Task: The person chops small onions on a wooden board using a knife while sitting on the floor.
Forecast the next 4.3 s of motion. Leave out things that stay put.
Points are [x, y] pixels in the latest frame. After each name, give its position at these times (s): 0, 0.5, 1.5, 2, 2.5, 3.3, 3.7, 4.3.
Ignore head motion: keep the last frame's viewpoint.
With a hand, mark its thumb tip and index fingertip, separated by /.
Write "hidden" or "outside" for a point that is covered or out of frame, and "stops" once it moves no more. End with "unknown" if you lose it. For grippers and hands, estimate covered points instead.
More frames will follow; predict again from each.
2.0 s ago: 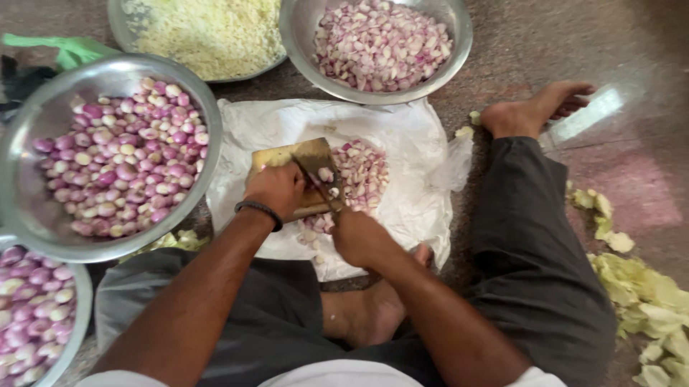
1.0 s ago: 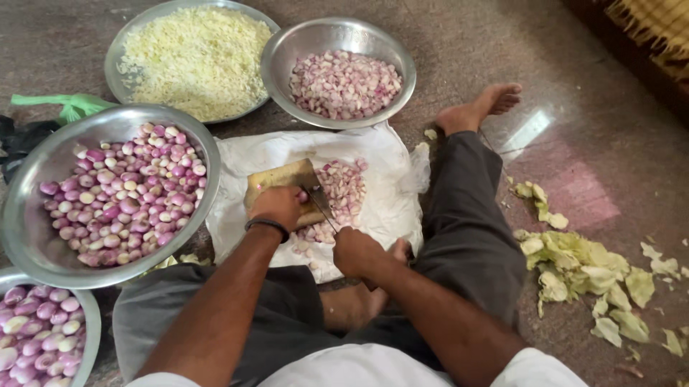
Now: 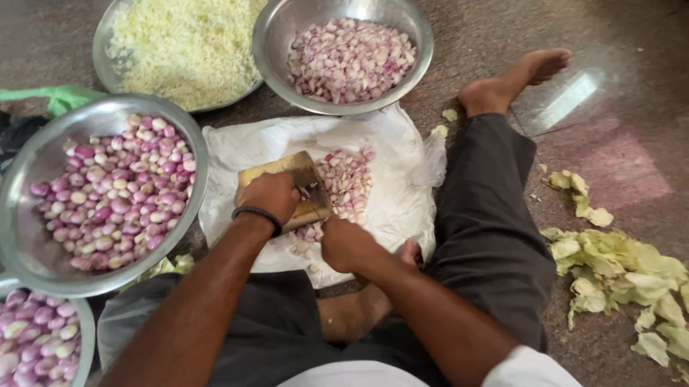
knife with wooden handle: [317, 210] [312, 213] [315, 216] [313, 214] [315, 204] [332, 207] [330, 212] [322, 206]
left hand: [295, 192]/[287, 193] [288, 194]/[284, 195] [288, 195]/[287, 197] [288, 197]/[286, 199] [258, 170]/[260, 174] [296, 184]/[294, 172] [297, 179]/[294, 178] [295, 178]/[293, 179]
right hand: [328, 242]/[337, 237] [321, 244]/[331, 245] [334, 250]/[340, 244] [329, 247]/[336, 239] [321, 234]/[334, 230] [338, 237]/[351, 233] [343, 242]/[353, 239] [326, 239]/[337, 238]

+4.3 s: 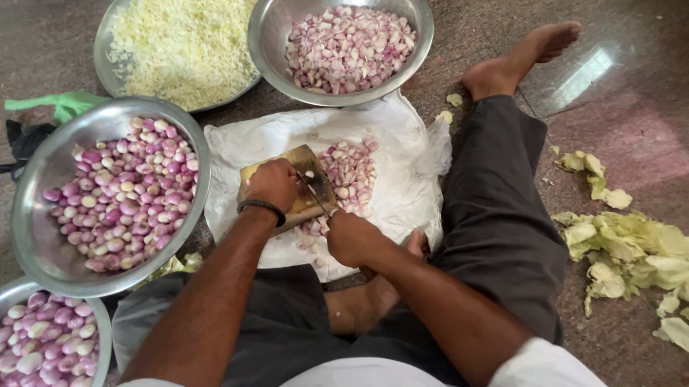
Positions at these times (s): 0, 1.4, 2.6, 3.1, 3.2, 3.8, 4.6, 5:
knife with wooden handle: [322, 204] [319, 202] [313, 224] [306, 216] [305, 216] [302, 214] [303, 224] [332, 205]
small pale pink onion: [298, 177] [293, 186] [297, 208] [293, 203] [290, 204] [291, 201] hidden hidden
left hand: [294, 178]/[292, 178] [280, 186]/[276, 181] [295, 215]/[293, 210] [286, 205]/[286, 206] [288, 208]/[288, 209] [284, 203]/[284, 204] [214, 185]/[204, 178] [135, 219]/[80, 213]
right hand: [328, 237]/[339, 235] [329, 234]/[339, 232] [343, 261]/[345, 251] [324, 257]/[329, 249] [327, 250]/[332, 242] [320, 248]/[330, 244] [320, 255]/[333, 255] [342, 235]/[358, 237]

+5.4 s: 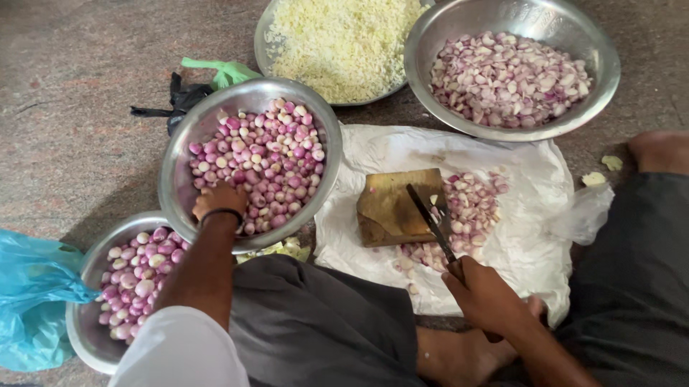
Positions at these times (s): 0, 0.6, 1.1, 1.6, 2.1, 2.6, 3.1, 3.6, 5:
knife with wooden handle: [439, 234] [440, 246] [452, 229] [453, 229] [451, 237] [439, 234] stops
handful of peeled small onions: [220, 191] [242, 175] [394, 203] [385, 225] [405, 206] hidden hidden hidden hidden
small whitish onion: hidden hidden [412, 201] [427, 198] [420, 204] [413, 205] [412, 206] [410, 207] hidden
left hand: [240, 185]/[220, 189] [220, 146]/[234, 157] [411, 206]/[402, 194] [372, 197]/[389, 196] [410, 207]/[410, 195] [409, 207]/[404, 200] [411, 209]/[402, 202] [406, 208]/[403, 201] [402, 204]/[397, 200]
right hand: [449, 275]/[463, 280] [446, 280]/[458, 289] [453, 263]/[463, 276] [452, 262]/[462, 272] [453, 276]/[465, 274] [445, 276]/[450, 270] [436, 265]/[437, 274] [441, 271]/[449, 267] [443, 275]/[455, 273]

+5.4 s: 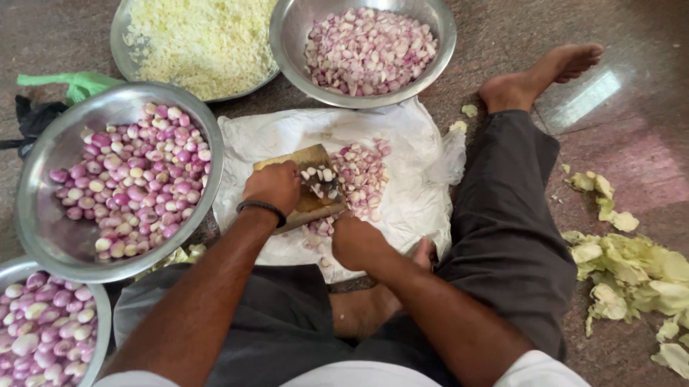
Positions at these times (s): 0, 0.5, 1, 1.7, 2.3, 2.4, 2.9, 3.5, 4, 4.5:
knife with wooden handle: [329, 207] [325, 210] [336, 203] [323, 205] [344, 190] [345, 190] [332, 208] [323, 206] stops
left hand: [296, 176]/[292, 176] [299, 178]/[294, 176] [298, 182]/[292, 179] [294, 179]/[288, 179] [303, 182]/[299, 179] [310, 188]/[303, 176] [302, 187]/[297, 184] [305, 188]/[299, 185] [303, 184]/[298, 181] [300, 185]/[296, 183]
right hand: [337, 239]/[345, 236] [324, 234]/[329, 244] [346, 231]/[353, 226] [335, 235]/[342, 232] [348, 221]/[359, 223] [353, 221]/[367, 218] [351, 240]/[358, 234] [332, 237]/[346, 239] [344, 233]/[351, 227] [342, 235]/[349, 229]

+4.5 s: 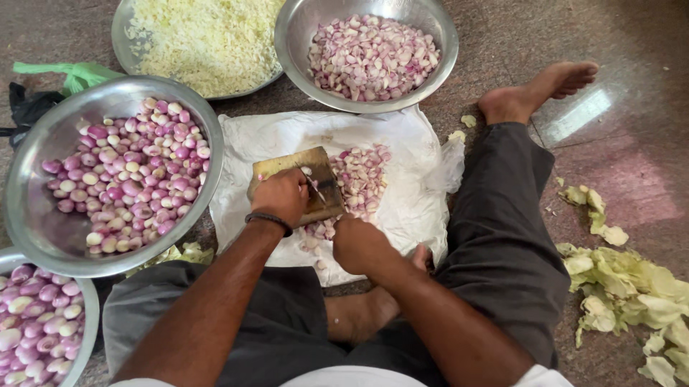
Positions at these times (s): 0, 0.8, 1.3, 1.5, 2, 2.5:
knife with wooden handle: [327, 204] [312, 218] [346, 210] [340, 210] [332, 211] [328, 209]
left hand: [305, 185]/[302, 183] [265, 169]/[271, 176] [306, 194]/[298, 181] [304, 190]/[298, 184] [305, 188]/[297, 183] [300, 186]/[295, 183]
right hand: [346, 237]/[352, 231] [332, 249]/[343, 245] [355, 239]/[367, 234] [354, 242]/[362, 237] [347, 243]/[353, 237] [343, 245]/[349, 239]

